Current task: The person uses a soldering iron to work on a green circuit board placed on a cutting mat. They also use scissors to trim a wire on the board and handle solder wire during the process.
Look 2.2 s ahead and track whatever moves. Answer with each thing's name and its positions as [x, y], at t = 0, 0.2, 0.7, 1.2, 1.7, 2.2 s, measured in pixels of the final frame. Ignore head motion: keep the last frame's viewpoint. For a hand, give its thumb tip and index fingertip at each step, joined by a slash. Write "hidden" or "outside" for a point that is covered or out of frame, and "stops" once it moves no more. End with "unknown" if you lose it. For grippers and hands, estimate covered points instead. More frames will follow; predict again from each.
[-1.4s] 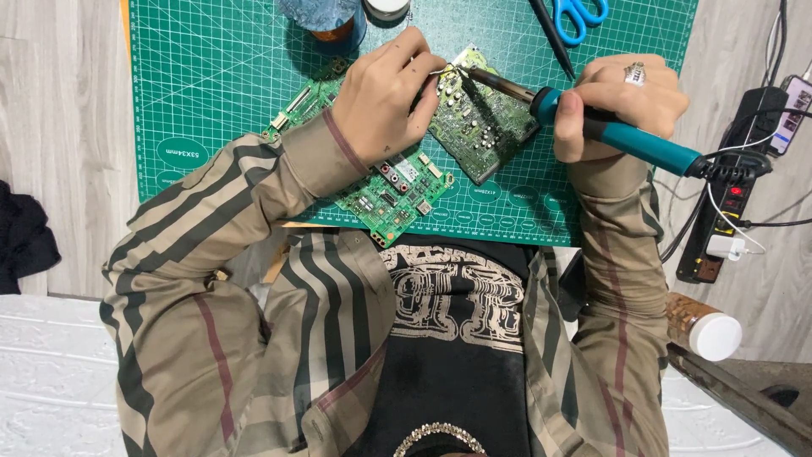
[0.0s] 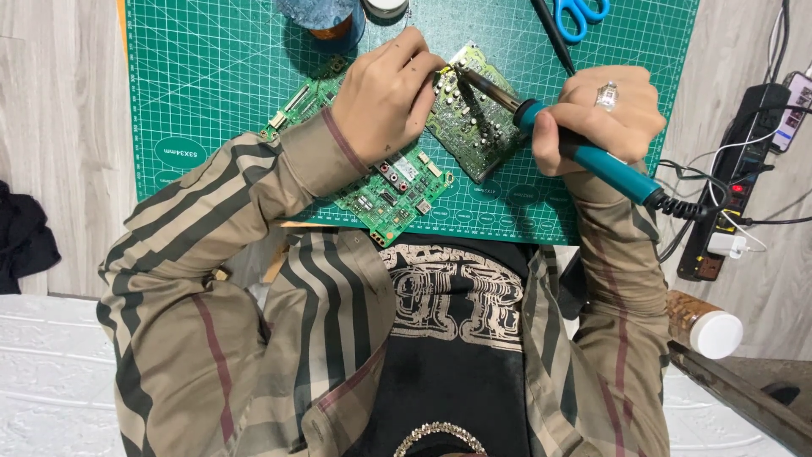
teal-handled soldering iron: [571, 145] [569, 146] [564, 151] [578, 145] [579, 145] [634, 50]
right hand: [540, 109]/[544, 127] [537, 113]/[540, 129] [533, 117]/[538, 131] [548, 116]/[552, 123] [549, 118]/[554, 120] [617, 15]/[619, 29]

